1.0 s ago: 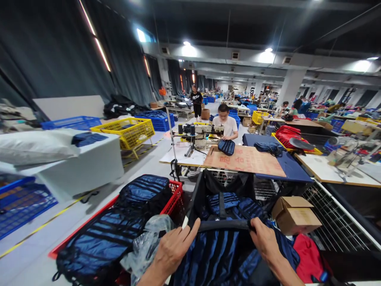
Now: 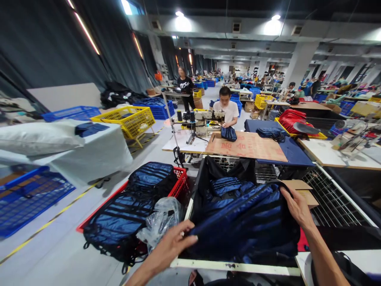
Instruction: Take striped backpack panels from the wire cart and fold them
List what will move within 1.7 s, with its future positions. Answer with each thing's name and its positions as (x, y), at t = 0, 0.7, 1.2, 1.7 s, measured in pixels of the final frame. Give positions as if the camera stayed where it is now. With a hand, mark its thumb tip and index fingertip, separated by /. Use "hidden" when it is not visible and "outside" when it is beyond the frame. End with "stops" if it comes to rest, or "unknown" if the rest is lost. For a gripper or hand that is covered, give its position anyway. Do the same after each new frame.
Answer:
blue striped backpack panel: (244, 222) (224, 230) (234, 223) (192, 229)
left hand: (194, 233)/(192, 234) (196, 215)/(210, 208) (185, 257)/(187, 255) (143, 209)/(142, 205)
right hand: (279, 189)/(275, 182) (246, 228)/(236, 220) (263, 205)/(257, 208) (221, 220)/(219, 229)

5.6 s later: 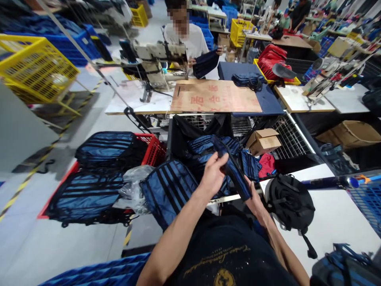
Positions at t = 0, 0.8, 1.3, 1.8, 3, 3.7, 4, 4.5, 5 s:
blue striped backpack panel: (232, 171) (222, 162) (215, 165) (265, 156) (248, 188) (226, 165) (236, 168) (252, 178) (225, 170)
left hand: (230, 155)/(228, 156) (220, 161)/(218, 165) (214, 152)/(212, 157) (148, 170)/(142, 168) (226, 179)/(230, 180) (189, 159)/(196, 156) (212, 161)/(217, 160) (212, 210)/(203, 202) (152, 168)/(157, 165)

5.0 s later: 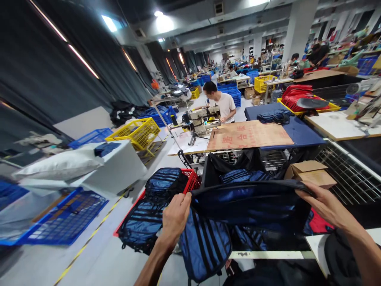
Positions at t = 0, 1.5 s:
blue striped backpack panel: (247, 208) (255, 224)
left hand: (190, 200)/(193, 198) (209, 232)/(204, 231)
right hand: (298, 192)/(292, 187) (272, 198)/(263, 192)

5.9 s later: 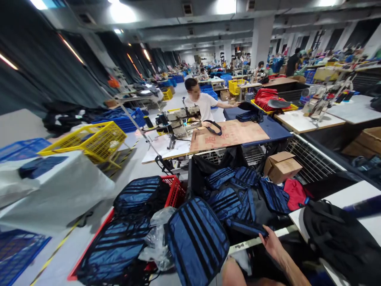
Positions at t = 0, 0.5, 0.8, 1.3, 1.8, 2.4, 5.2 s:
blue striped backpack panel: (247, 230) (246, 212) (245, 200) (238, 199) (243, 187) (247, 185) (248, 172)

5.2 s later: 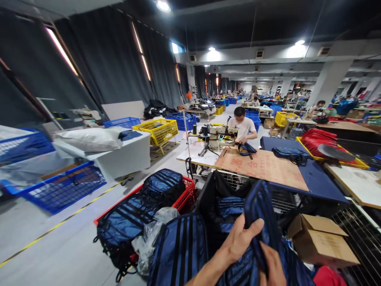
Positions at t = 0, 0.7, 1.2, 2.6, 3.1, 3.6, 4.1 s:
blue striped backpack panel: (262, 226) (272, 266) (273, 269) (301, 280) (266, 251) (254, 254) (255, 258)
left hand: (260, 221)/(260, 212) (249, 255)/(250, 240) unknown
right hand: (261, 256)/(257, 242) (336, 275)/(327, 275) (320, 256)/(329, 266) (357, 245)/(350, 233) (333, 257)/(326, 249) (283, 262)/(272, 251) (293, 236)/(292, 239)

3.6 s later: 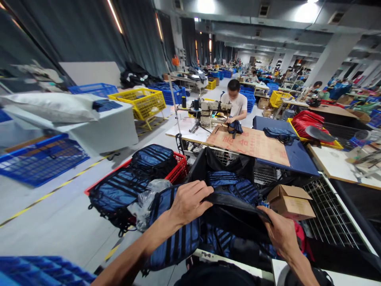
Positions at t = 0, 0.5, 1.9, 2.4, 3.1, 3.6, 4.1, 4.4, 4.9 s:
blue striped backpack panel: (237, 213) (238, 216) (177, 221) (173, 221) stops
blue striped backpack panel: hidden hidden (214, 203) (214, 203) (217, 195) (251, 199) (248, 194) (242, 196) (253, 199)
left hand: (213, 196)/(214, 194) (183, 249)/(187, 240) (160, 239)/(150, 230) (187, 228)/(182, 220) (186, 229)/(182, 218) (216, 207)/(221, 216) (246, 194)/(242, 187) (248, 193)/(242, 189) (258, 235)/(258, 227)
right hand: (261, 217)/(252, 210) (272, 198)/(270, 201) (199, 236)/(202, 240) (223, 233)/(225, 239) (230, 200)/(231, 204) (279, 211)/(276, 211) (268, 227)/(271, 225) (237, 217)/(242, 203) (259, 200)/(260, 191)

